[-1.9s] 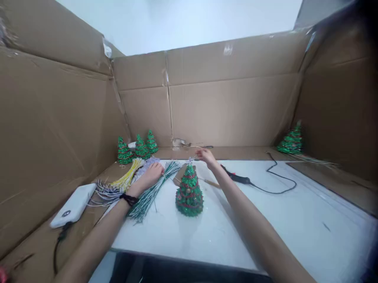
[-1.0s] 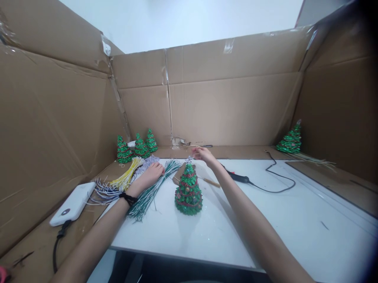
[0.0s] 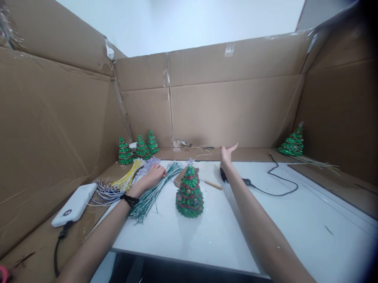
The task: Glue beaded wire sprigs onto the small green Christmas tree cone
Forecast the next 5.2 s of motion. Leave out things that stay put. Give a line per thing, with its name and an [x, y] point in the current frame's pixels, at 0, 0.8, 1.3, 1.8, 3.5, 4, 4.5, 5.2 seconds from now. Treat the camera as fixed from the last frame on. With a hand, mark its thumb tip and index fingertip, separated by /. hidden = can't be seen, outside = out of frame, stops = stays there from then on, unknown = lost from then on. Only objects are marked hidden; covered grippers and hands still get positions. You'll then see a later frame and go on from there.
pair of thin green and white wires: [203, 151] [197, 152] [200, 154] [239, 130] hidden [218, 144] [267, 124] [244, 114]
left hand: [165, 175]/[165, 177] [164, 173]/[164, 177] [164, 173]/[164, 178] [166, 181]/[166, 175] [159, 175]/[159, 169] unknown
right hand: [220, 148]/[232, 142] [184, 165]/[185, 165] [206, 153]/[205, 155] [255, 116]/[251, 117] unknown

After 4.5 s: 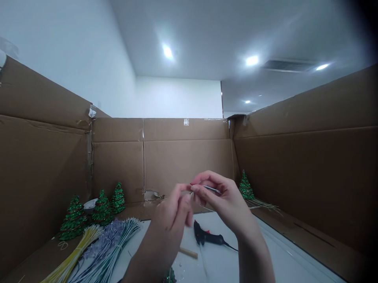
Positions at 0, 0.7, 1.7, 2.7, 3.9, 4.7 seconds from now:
pair of thin green and white wires: [208, 189] [195, 178] [209, 178] [219, 178] [179, 226] [170, 225]
left hand: [189, 195]/[193, 191] [178, 190]/[184, 201] [154, 191]/[156, 199] [159, 188]/[160, 196] [181, 186]/[184, 199] [177, 184]/[180, 202]
right hand: [194, 184]/[193, 186] [210, 163]/[205, 168] [266, 160]/[254, 163] [285, 164]/[270, 164] [184, 181]/[182, 186] [183, 176]/[176, 186]

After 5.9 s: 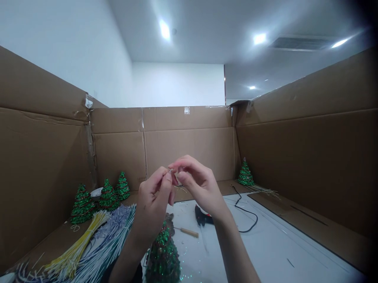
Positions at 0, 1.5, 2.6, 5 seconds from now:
pair of thin green and white wires: [176, 176] [212, 167] [215, 165] [193, 205]
left hand: [169, 174]/[171, 194] [167, 182]/[168, 187] [160, 175]/[160, 176] [174, 181]/[172, 185]
right hand: [179, 173]/[171, 174] [254, 150]/[262, 150] [273, 156]/[277, 156] [220, 190]/[215, 192]

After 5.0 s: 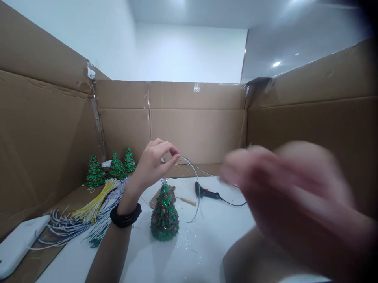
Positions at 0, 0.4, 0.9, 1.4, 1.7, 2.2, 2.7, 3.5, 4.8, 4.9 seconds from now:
small green Christmas tree cone with red trim and star: [165, 215] [165, 215] [165, 215] [166, 213] [167, 196] [165, 200] [167, 205] [163, 203] stops
pair of thin green and white wires: [197, 177] [192, 180] [201, 175] [230, 174] [208, 178] [214, 203] [216, 209] stops
left hand: [180, 155]/[177, 158] [171, 150]/[170, 156] [169, 149]/[168, 151] [174, 208]/[176, 195] [180, 206]/[181, 193] [174, 211]/[179, 201] [177, 195]/[178, 188] [157, 196]/[155, 201] [156, 187]/[159, 192] [156, 187]/[159, 192]
right hand: [231, 159]/[227, 159] [173, 149]/[176, 158] [183, 142]/[186, 148] [218, 148]/[217, 152] [199, 174]/[199, 180] [188, 202]/[187, 205] [190, 207]/[188, 210] [188, 206]/[185, 208] [186, 204]/[185, 208] [185, 204]/[184, 208]

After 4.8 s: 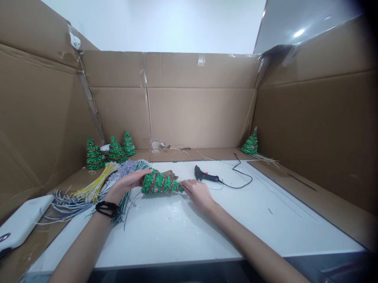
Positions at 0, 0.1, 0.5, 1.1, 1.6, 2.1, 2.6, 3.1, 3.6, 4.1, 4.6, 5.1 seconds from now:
small green Christmas tree cone with red trim and star: [160, 183] [160, 183] [161, 184] [161, 188] [160, 189] [160, 188] [160, 189] [160, 188] [160, 189] [160, 189] [161, 193] [165, 193]
pair of thin green and white wires: [215, 189] [215, 189] [214, 191] [217, 191] [183, 190] [181, 189] [185, 190] [187, 191] [187, 191] [182, 189] [156, 198] [156, 198]
left hand: [154, 170]/[157, 175] [154, 170]/[157, 175] [155, 170]/[158, 174] [150, 178]/[153, 183] [157, 191]/[162, 186] [156, 192]/[161, 188] [158, 190]/[160, 189] [159, 189]/[163, 188] [157, 191]/[162, 191] [145, 180]/[145, 176] [150, 189]/[150, 186] [146, 188]/[147, 190]
right hand: [184, 186]/[183, 190] [183, 186]/[182, 190] [190, 193]/[183, 187] [189, 193]/[187, 194] [185, 190]/[186, 192] [186, 191]/[183, 193] [189, 191]/[188, 193] [191, 192]/[190, 194] [193, 192]/[190, 195] [185, 190]/[185, 191] [190, 191]/[191, 193] [189, 191]/[192, 192]

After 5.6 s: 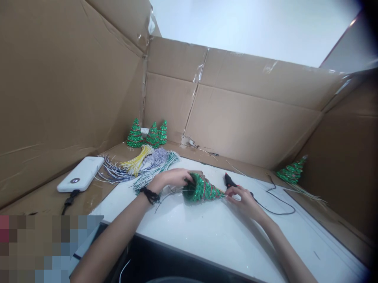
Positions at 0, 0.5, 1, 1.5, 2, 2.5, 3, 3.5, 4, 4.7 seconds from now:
pair of thin green and white wires: [184, 189] [187, 190] [187, 189] [186, 187] [185, 185] [183, 184] [182, 183] [182, 184] [182, 184] [177, 178]
left hand: [185, 184]/[195, 188] [186, 185]/[190, 186] [188, 181]/[190, 183] [190, 181]/[195, 183] [188, 176]/[188, 179] [179, 179]/[178, 185] [175, 180]/[175, 184] [177, 186]/[176, 188] [181, 186]/[175, 186] [172, 176]/[164, 176]

